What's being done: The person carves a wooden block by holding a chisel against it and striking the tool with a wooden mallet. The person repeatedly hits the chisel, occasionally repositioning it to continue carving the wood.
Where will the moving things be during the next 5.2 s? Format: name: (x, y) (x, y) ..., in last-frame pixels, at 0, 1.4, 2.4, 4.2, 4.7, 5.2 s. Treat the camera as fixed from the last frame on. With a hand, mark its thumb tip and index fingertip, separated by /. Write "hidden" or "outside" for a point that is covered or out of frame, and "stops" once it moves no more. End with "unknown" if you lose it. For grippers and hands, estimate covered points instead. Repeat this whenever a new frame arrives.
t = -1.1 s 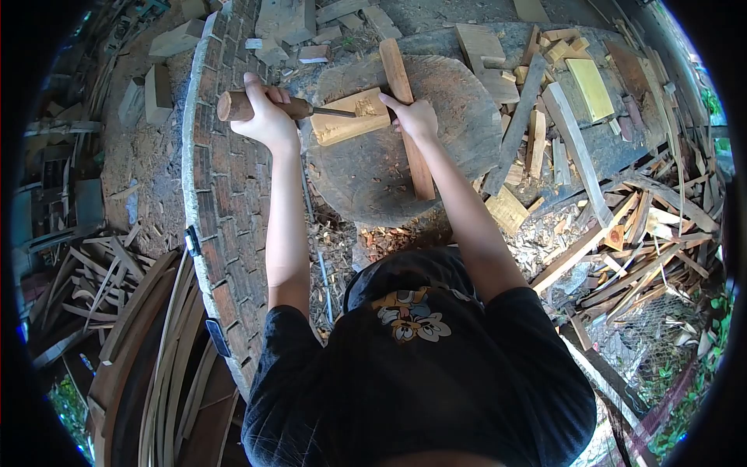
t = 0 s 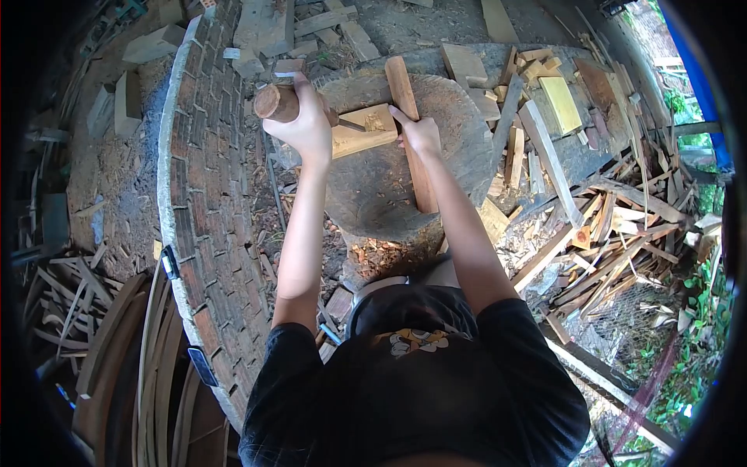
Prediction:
wooden-handled chisel: (306, 112) (312, 94) (331, 97) (335, 90) (327, 100) (325, 93)
long wooden plank mallet: (413, 133) (412, 133) outside (527, 4) (433, 28) (451, 10)
left hand: (298, 74)/(306, 84) (300, 53)/(308, 66) (343, 66)/(336, 69) (346, 60)/(343, 69) (336, 60)/(333, 66) (337, 60)/(333, 68)
right hand: (389, 110)/(401, 132) (392, 112)/(400, 132) (457, 27)/outside outside (464, 15)/outside (477, 23)/outside

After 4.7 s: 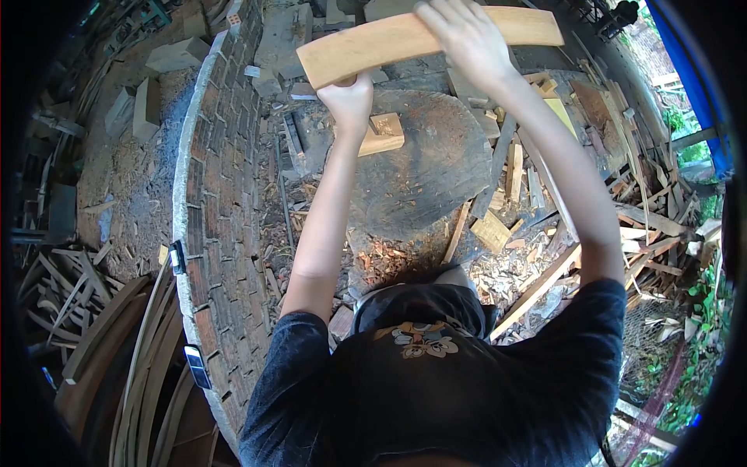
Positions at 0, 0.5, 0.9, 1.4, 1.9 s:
long wooden plank mallet: (432, 33) (445, 21) (440, 3) (494, 1) (460, 21)
right hand: (455, 24)/outside (466, 30)/outside (462, 4)/outside outside (457, 18)/outside

